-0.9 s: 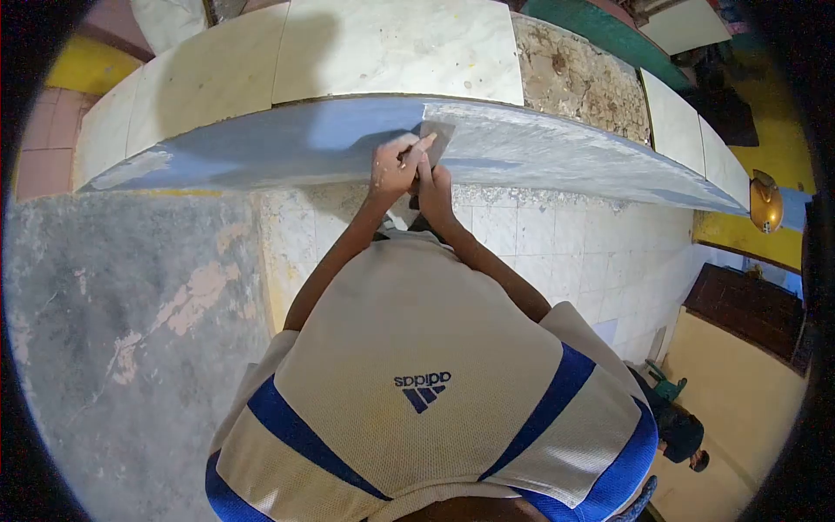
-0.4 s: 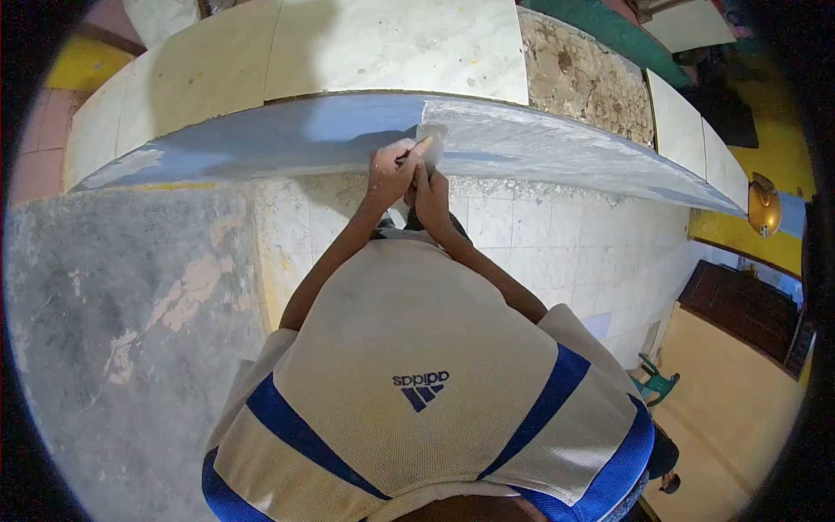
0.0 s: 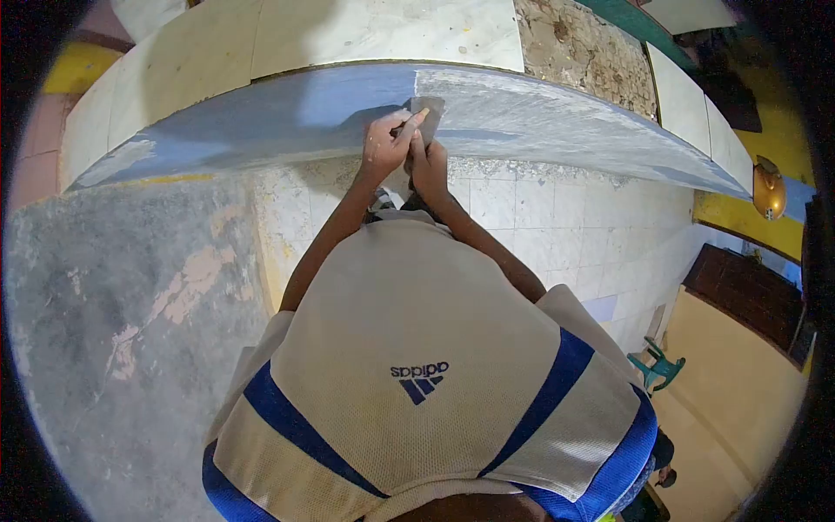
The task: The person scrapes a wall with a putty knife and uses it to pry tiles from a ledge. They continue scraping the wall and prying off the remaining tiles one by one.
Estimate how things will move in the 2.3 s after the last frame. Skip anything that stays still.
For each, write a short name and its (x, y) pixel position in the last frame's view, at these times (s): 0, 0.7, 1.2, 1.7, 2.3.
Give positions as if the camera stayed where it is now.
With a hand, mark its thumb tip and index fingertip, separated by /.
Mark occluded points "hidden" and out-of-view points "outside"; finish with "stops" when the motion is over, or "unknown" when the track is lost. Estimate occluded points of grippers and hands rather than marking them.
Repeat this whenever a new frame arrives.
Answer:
metal putty knife: (424, 124) (424, 124) (426, 121) (444, 136) (500, 251)
left hand: (419, 119)/(416, 123) (417, 123)/(413, 128) (420, 116)/(413, 121) (399, 149)/(403, 143) (328, 283)/(327, 286)
right hand: (412, 134)/(405, 153) (417, 132)/(411, 153) (415, 128)/(408, 150) (438, 143)/(439, 158) (485, 250)/(489, 257)

